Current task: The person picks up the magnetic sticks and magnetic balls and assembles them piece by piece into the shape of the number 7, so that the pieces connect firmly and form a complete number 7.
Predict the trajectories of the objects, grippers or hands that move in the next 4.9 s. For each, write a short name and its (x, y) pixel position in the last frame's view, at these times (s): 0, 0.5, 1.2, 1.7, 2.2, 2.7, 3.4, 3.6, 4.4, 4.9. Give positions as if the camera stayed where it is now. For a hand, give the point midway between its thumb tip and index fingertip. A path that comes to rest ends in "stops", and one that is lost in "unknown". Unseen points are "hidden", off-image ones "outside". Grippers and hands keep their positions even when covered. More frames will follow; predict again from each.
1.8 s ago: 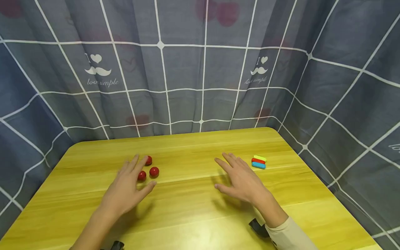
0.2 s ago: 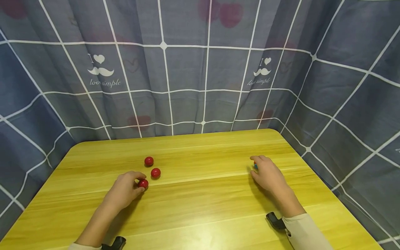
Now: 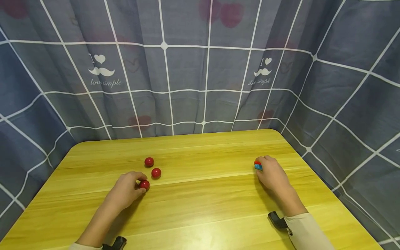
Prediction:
red magnetic ball: (144, 185) (149, 188) (153, 189) (155, 189) (157, 188) (159, 188) (160, 188) (160, 188) (161, 188) (164, 189)
blue magnetic stick: (258, 167) (260, 167) (258, 173) (250, 173) (241, 175) (233, 176) (226, 177) (225, 177) (216, 180) (208, 182)
left hand: (143, 187) (147, 190) (151, 192) (152, 192) (155, 191) (156, 192) (157, 191) (157, 191) (159, 192) (163, 192)
right hand: (257, 167) (262, 169) (259, 176) (250, 175) (241, 177) (234, 177) (225, 179) (222, 180) (212, 183) (205, 185)

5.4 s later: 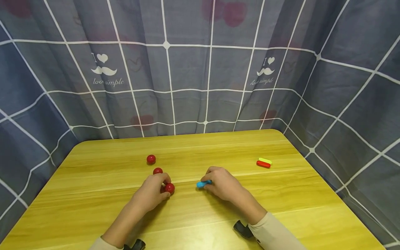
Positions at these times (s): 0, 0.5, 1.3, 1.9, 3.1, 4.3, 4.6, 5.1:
red magnetic ball: (169, 189) (170, 190) (171, 190) (171, 191) (168, 192) (163, 194) stops
blue magnetic stick: (204, 184) (196, 187) (191, 188) (187, 189) (180, 190) (176, 192) stops
left hand: (167, 193) (168, 194) (168, 195) (169, 196) (166, 197) (160, 198) stops
right hand: (200, 187) (193, 190) (188, 192) (185, 193) (182, 189) (165, 176) (160, 175) (156, 177)

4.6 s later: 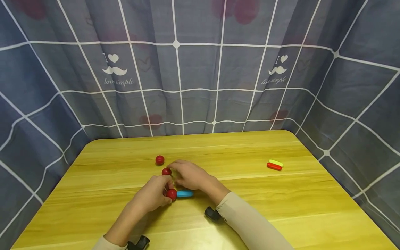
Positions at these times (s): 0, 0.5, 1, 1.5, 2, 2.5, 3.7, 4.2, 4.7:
red magnetic ball: (166, 172) (169, 173) (178, 176) (190, 177) (198, 179) (205, 183) (204, 189) stops
left hand: (169, 198) (169, 198) (171, 198) (173, 198) (174, 196) stops
right hand: (169, 175) (164, 177) (173, 179) (185, 180) (194, 183) (200, 186) (201, 193) (210, 188) (225, 181)

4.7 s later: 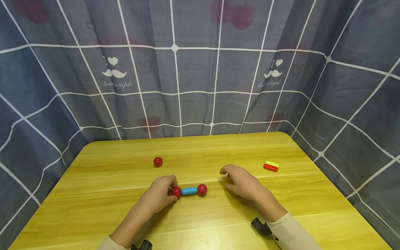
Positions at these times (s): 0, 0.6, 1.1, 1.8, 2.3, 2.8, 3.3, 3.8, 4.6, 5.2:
red magnetic stick: (271, 167) (271, 167) (270, 167) (270, 167) (269, 172) (268, 175) (262, 179) (254, 180) (246, 183) (239, 186)
right hand: (222, 181) (236, 175) (254, 169) (271, 170) (270, 175) (269, 178) (263, 182) (254, 183) (247, 187) (240, 191)

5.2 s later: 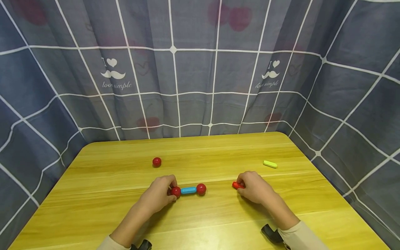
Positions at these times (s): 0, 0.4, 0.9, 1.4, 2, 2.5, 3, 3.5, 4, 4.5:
red magnetic stick: (238, 185) (234, 187) (231, 190) (226, 194) (220, 200) (214, 203) (209, 205) (206, 204) stops
right hand: (238, 190) (235, 192) (231, 196) (227, 199) (219, 204) (213, 207) (208, 208) (205, 208) stops

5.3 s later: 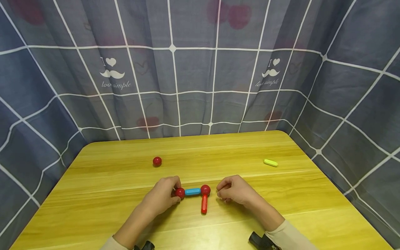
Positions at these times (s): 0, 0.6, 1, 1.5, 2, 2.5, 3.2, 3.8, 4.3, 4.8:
yellow magnetic stick: (271, 162) (271, 162) (271, 162) (271, 162) (271, 162) (271, 162) (269, 163) (269, 167) (264, 168) (259, 170)
right hand: (217, 194) (232, 178) (241, 172) (252, 167) (261, 165) (263, 165) (267, 165) (268, 169) (264, 170) (258, 172)

